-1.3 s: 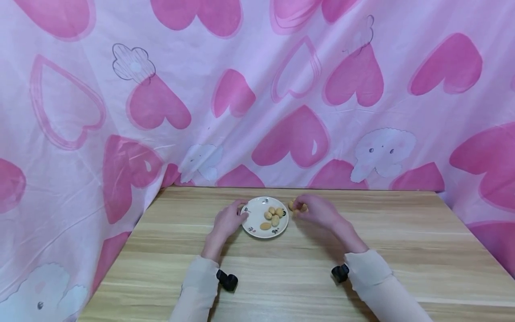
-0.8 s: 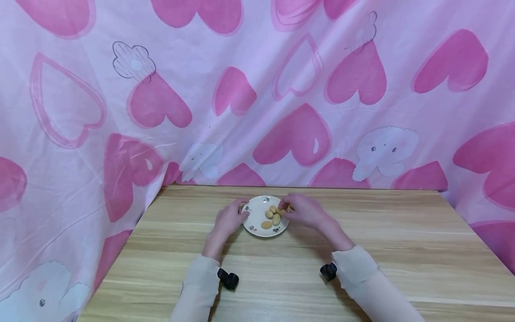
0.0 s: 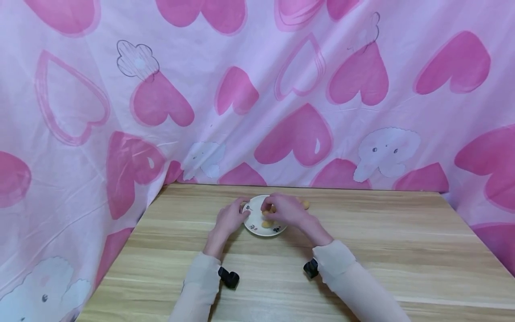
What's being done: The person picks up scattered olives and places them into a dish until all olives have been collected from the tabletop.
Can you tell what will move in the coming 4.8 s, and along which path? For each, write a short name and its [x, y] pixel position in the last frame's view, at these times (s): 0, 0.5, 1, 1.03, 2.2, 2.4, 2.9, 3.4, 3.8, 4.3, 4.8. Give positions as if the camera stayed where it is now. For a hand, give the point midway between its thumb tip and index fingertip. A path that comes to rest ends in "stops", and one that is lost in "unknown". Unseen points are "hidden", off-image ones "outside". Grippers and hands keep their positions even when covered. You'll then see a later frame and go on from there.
right hand: [265, 216] [260, 217] [265, 214] [266, 213] [299, 204] [302, 203] [307, 203] [305, 204] [305, 205] [304, 205] [296, 203]

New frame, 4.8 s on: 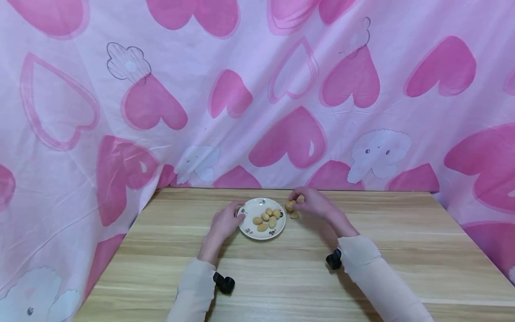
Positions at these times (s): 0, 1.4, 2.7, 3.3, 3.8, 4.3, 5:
tan oval olive: [292, 203] [262, 206] stops
right hand: [292, 205] [261, 207] [282, 207] [294, 212] [296, 216] [297, 215] [293, 213]

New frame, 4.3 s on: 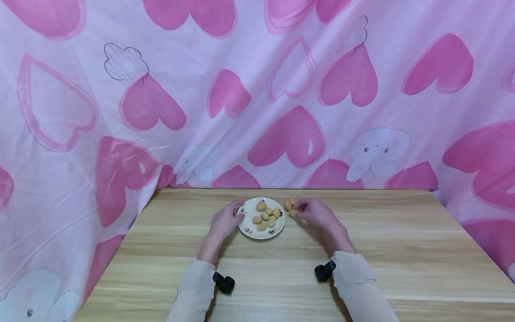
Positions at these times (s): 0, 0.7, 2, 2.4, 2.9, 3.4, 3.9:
tan oval olive: [293, 213] [290, 211] [271, 222] [268, 228] stops
right hand: [296, 214] [292, 212] [272, 224] [270, 230] [269, 229] [286, 211] [291, 209]

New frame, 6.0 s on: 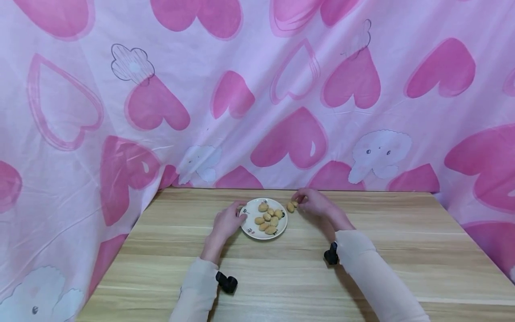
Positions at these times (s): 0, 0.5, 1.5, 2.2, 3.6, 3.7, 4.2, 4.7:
tan oval olive: [295, 204] [295, 204] [292, 205] [276, 212] [257, 231] stops
right hand: [297, 204] [297, 205] [292, 207] [277, 213] [260, 227] [264, 223] [281, 211] [289, 206]

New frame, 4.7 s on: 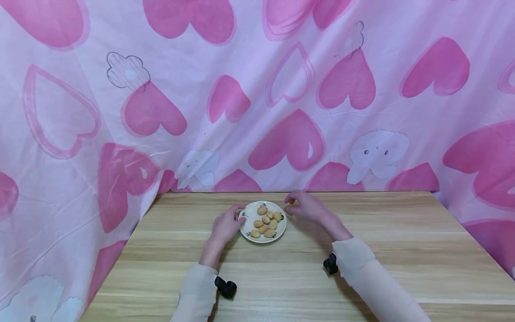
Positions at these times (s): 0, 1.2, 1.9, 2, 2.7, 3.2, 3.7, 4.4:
tan oval olive: [288, 207] [289, 208] [282, 204] [279, 204] [262, 211] [256, 214] stops
right hand: [287, 208] [289, 210] [281, 207] [279, 207] [260, 213] [253, 216] [254, 216] [284, 213]

